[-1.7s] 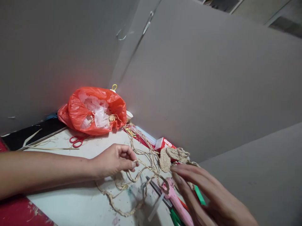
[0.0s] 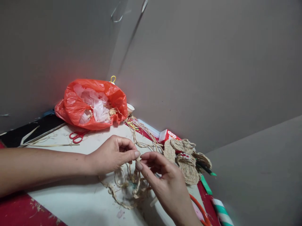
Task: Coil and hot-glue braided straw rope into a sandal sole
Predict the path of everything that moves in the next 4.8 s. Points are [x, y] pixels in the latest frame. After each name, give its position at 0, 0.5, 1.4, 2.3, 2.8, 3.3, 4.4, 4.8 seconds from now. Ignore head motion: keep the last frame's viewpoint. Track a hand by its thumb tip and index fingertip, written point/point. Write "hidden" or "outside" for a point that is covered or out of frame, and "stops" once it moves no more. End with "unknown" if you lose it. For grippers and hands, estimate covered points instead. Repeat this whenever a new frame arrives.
braided straw rope: [134, 178] [135, 176] [139, 175] [135, 170] [138, 168] [141, 173] [132, 178] [128, 181]
left hand: [142, 156]/[138, 161] [143, 148]/[138, 154] [146, 153]/[142, 156] [145, 146]/[138, 152] [148, 159]/[146, 157] [149, 156]/[144, 162] [148, 161]/[141, 166] [142, 139]/[143, 138]
right hand: [138, 164]/[138, 164] [134, 170]/[137, 174] [134, 177]/[136, 169] [137, 168]/[138, 171] [143, 166]/[143, 170] [149, 163]/[145, 160] [149, 159]/[145, 145] [141, 163]/[140, 157]

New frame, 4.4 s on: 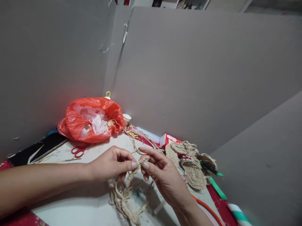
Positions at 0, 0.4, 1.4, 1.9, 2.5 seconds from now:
braided straw rope: [129, 183] [126, 187] [122, 178] [133, 178] [131, 185]
left hand: [141, 165]/[137, 171] [133, 145]/[136, 144] [129, 153]/[128, 151] [134, 176]/[130, 171] [134, 171]/[128, 172]
right hand: [143, 163]/[140, 151] [137, 168]/[137, 163] [125, 191]/[123, 167] [163, 145]/[162, 149] [173, 161]/[172, 160]

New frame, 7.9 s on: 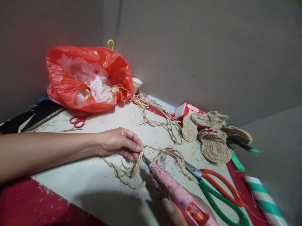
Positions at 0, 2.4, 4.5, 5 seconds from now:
braided straw rope: [136, 165] [138, 160] [137, 153] [135, 157]
left hand: [146, 152]/[141, 148] [142, 145]/[140, 143] [140, 134]/[137, 132] [145, 129]/[138, 128]

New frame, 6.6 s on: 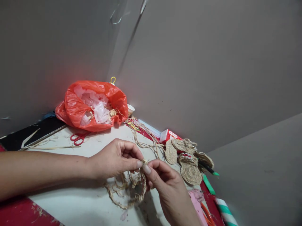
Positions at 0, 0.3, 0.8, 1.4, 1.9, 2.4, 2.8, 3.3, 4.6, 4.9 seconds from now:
braided straw rope: [135, 181] [135, 180] [134, 184] [136, 179] [133, 184] [135, 180] [134, 181] [140, 172] [139, 175] [140, 176]
left hand: [144, 166]/[142, 163] [145, 166]/[142, 163] [145, 165]/[139, 168] [148, 149]/[139, 162] [148, 166]/[139, 168] [149, 160]/[140, 164] [153, 167]/[141, 170] [148, 161]/[142, 162] [148, 167]/[147, 166] [149, 168]/[146, 168]
right hand: [144, 166]/[146, 175] [143, 164]/[141, 173] [139, 167]/[140, 183] [137, 172]/[139, 179] [136, 173]/[139, 181] [136, 176]/[135, 183] [137, 178]/[136, 179] [141, 171]/[143, 168] [145, 171]/[141, 165] [144, 171]/[141, 172]

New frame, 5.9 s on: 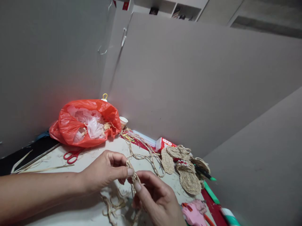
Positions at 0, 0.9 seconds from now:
right hand: [134, 179]/[132, 181] [136, 189]/[131, 180]

